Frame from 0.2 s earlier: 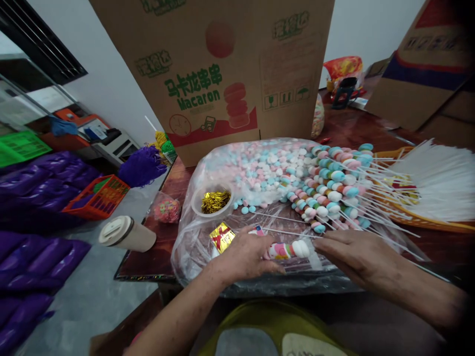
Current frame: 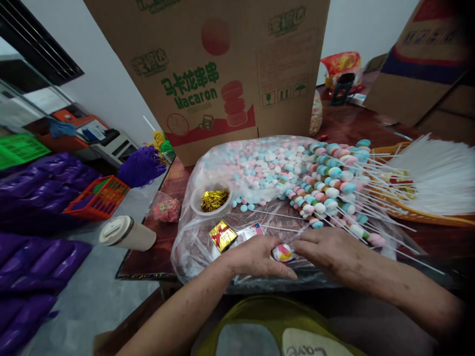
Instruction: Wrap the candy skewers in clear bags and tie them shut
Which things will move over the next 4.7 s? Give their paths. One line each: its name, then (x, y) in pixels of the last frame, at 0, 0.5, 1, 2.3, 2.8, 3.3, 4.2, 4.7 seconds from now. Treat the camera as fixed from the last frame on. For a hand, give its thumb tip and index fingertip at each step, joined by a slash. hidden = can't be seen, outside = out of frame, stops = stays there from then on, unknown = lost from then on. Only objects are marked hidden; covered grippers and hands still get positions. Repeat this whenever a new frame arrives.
pastel candy skewer: (281, 253) (272, 250) (252, 267) hidden (184, 251) (191, 250) (217, 262) (229, 263)
clear printed candy bag: (282, 253) (275, 250) (256, 259) hidden (184, 249) (192, 249) (217, 262) (229, 265)
left hand: (295, 278)/(285, 263) (288, 266)/(289, 230) (263, 238)/(264, 252) (236, 272)/(234, 270) (188, 237)/(193, 242) (192, 230)/(196, 232) (219, 240)/(224, 252) (228, 236)/(224, 226)
right hand: (307, 250)/(301, 256) (290, 251)/(284, 254) (275, 233)/(269, 229) (247, 264)/(249, 269) (204, 200)/(208, 199) unknown

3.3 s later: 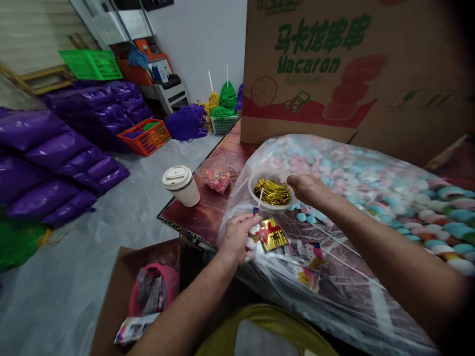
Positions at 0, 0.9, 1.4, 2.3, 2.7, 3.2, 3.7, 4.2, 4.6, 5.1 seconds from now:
pastel candy skewer: (252, 238) (293, 274) (308, 284) (360, 287) (358, 240) hidden hidden hidden hidden hidden
clear printed candy bag: (252, 237) (293, 274) (307, 286) (356, 280) (358, 240) hidden hidden hidden hidden hidden
gold twist tie: hidden (307, 249) (318, 255) (339, 267) (348, 272) hidden hidden hidden hidden hidden
clear printed candy bag: hidden hidden hidden hidden hidden hidden (313, 248) (363, 273) (357, 273) (352, 260)
left hand: (261, 219)/(259, 220) (308, 253)/(298, 265) (322, 255)/(297, 232) (342, 250)/(359, 308) (358, 259)/(352, 277) (337, 269)/(327, 277) (314, 237)/(314, 240) (360, 282)/(347, 281) (346, 272)/(335, 277) (340, 260)/(343, 258)

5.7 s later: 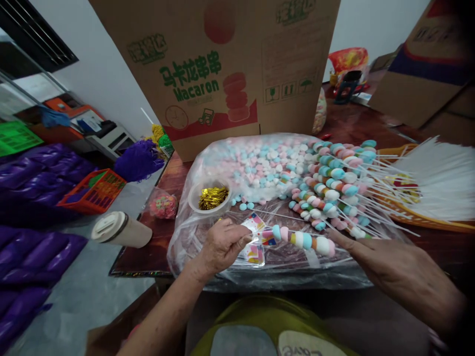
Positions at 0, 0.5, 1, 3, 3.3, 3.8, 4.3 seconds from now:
pastel candy skewer: (304, 240) (311, 238) (297, 247) (290, 261) (275, 266) (276, 262) (277, 258)
clear printed candy bag: (260, 236) (259, 239) (256, 238) (262, 264) (263, 264) (272, 261) (281, 258)
left hand: (249, 239)/(252, 240) (245, 241)/(249, 244) (244, 239)/(248, 243) (269, 303)/(263, 281) (276, 306)/(264, 277) (298, 296)/(299, 264) (280, 287)/(281, 266)
right hand: (371, 252)/(330, 233) (350, 261)/(329, 246) (348, 272)/(329, 261) (337, 255)/(322, 255) (323, 265)/(307, 268) (300, 267)/(296, 273) (304, 263)/(278, 241)

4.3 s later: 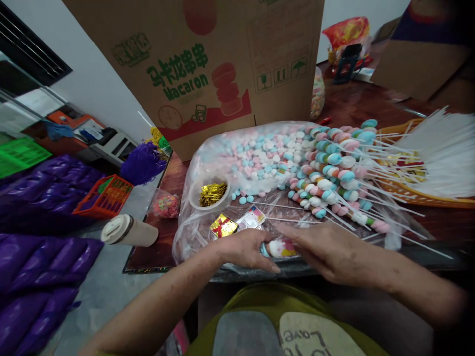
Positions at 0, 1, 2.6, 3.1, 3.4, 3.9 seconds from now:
pastel candy skewer: (275, 248) (251, 269) hidden (184, 253) (200, 243) (215, 257)
clear printed candy bag: (278, 248) (260, 258) hidden (185, 250) (201, 241) (216, 254)
gold twist tie: hidden hidden hidden hidden (198, 223) (222, 229)
left hand: (278, 276)/(279, 255) (267, 253)/(268, 262) (208, 246)/(215, 246) (183, 232)/(192, 235) (200, 225)/(204, 227) (216, 232)/(221, 244)
right hand: (300, 251)/(273, 232) (279, 232)/(262, 219) (213, 225)/(223, 235) (202, 190)/(206, 189) (195, 221)/(208, 227) (217, 234)/(228, 236)

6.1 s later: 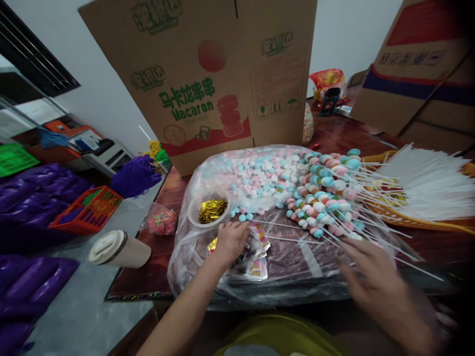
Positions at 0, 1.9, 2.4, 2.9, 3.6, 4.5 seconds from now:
pastel candy skewer: hidden (299, 172) (295, 249) (284, 265) (285, 272) (287, 263)
clear printed candy bag: (255, 240) (237, 239) (262, 257) (267, 268) (263, 275) (264, 263)
left hand: (250, 232)/(253, 233) (225, 249)/(235, 239) (246, 254)/(254, 248) (298, 296)/(282, 278) (261, 289)/(258, 280) (284, 284)/(262, 276)
right hand: (336, 259)/(335, 244) (324, 180)/(320, 180) (341, 239)/(328, 246) (328, 255)/(318, 265) (325, 263)/(318, 273) (334, 263)/(319, 267)

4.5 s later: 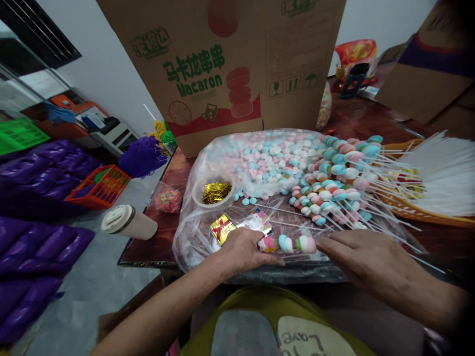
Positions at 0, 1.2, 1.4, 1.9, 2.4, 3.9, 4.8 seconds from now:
pastel candy skewer: (288, 244) (277, 257) (282, 248) (283, 256) (281, 250) hidden (268, 258)
clear printed candy bag: (264, 243) (259, 258) (262, 242) (265, 254) (277, 251) hidden (271, 256)
left hand: (283, 263)/(261, 255) (262, 281)/(262, 269) (259, 250)/(253, 246) (283, 284)/(266, 264) (298, 279)/(292, 248) (295, 270)/(295, 241) (286, 289)/(285, 272)
right hand: (336, 248)/(320, 250) (314, 258)/(303, 259) (324, 257)/(310, 258) (323, 260)/(313, 266) (305, 255)/(297, 260) (299, 248)/(300, 255) (310, 248)/(316, 260)

